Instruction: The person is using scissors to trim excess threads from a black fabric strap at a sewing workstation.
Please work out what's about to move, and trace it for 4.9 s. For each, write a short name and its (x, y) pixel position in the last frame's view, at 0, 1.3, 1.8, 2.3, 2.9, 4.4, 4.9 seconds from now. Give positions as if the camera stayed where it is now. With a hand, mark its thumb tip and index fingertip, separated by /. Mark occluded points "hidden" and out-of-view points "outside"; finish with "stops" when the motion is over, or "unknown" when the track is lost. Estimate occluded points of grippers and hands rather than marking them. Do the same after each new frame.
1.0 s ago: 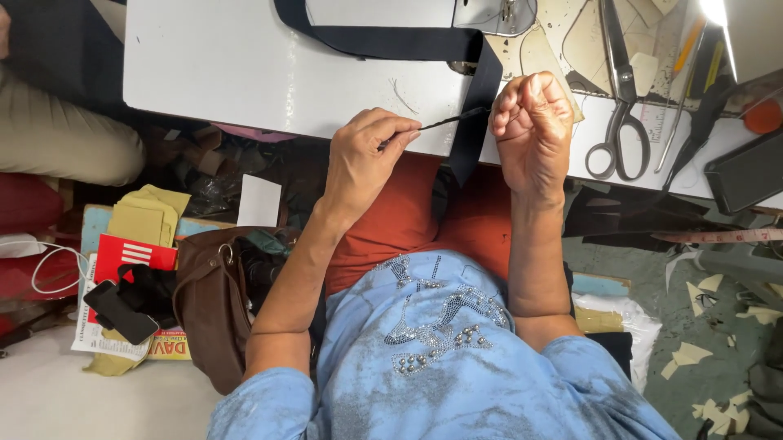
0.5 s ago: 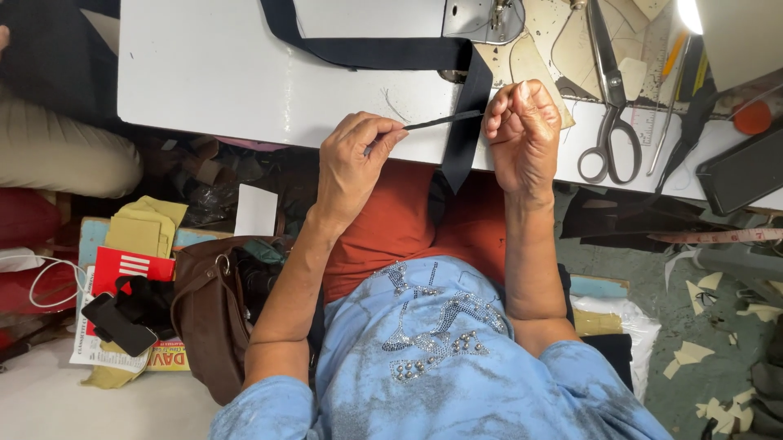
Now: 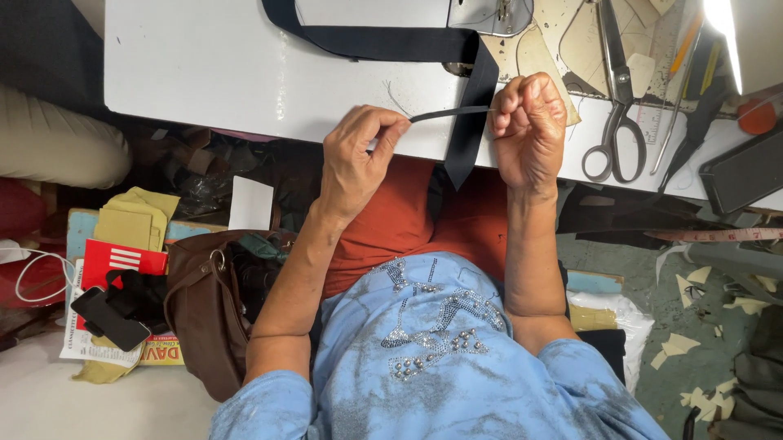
thin black fabric strap: (443, 112) (439, 117) (430, 129) (439, 145) (441, 120) (459, 129) (460, 127)
left hand: (404, 123)/(400, 131) (420, 123)/(416, 116) (403, 136)/(393, 141) (414, 153)/(404, 163) (413, 128)/(402, 129) (433, 109)/(433, 103) (451, 132)/(448, 124)

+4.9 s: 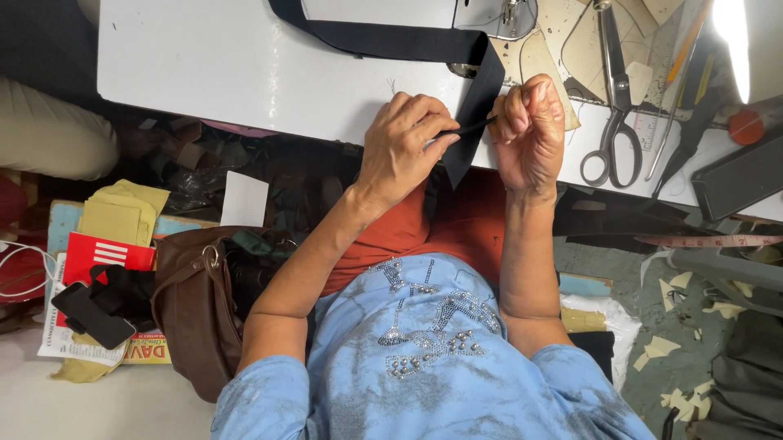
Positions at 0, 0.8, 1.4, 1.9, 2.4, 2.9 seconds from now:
thin black fabric strap: (464, 130) (451, 125) (452, 125) (454, 115) (449, 126) (444, 108)
left hand: (454, 134)/(452, 126) (430, 124)/(426, 122) (441, 126)/(436, 118) (431, 121)/(429, 110) (420, 135)/(412, 133) (425, 106)/(421, 93)
right hand: (532, 91)/(531, 105) (544, 85)/(534, 101) (545, 85)/(535, 102) (546, 86)/(539, 97) (531, 90)/(536, 102) (516, 101)/(521, 111)

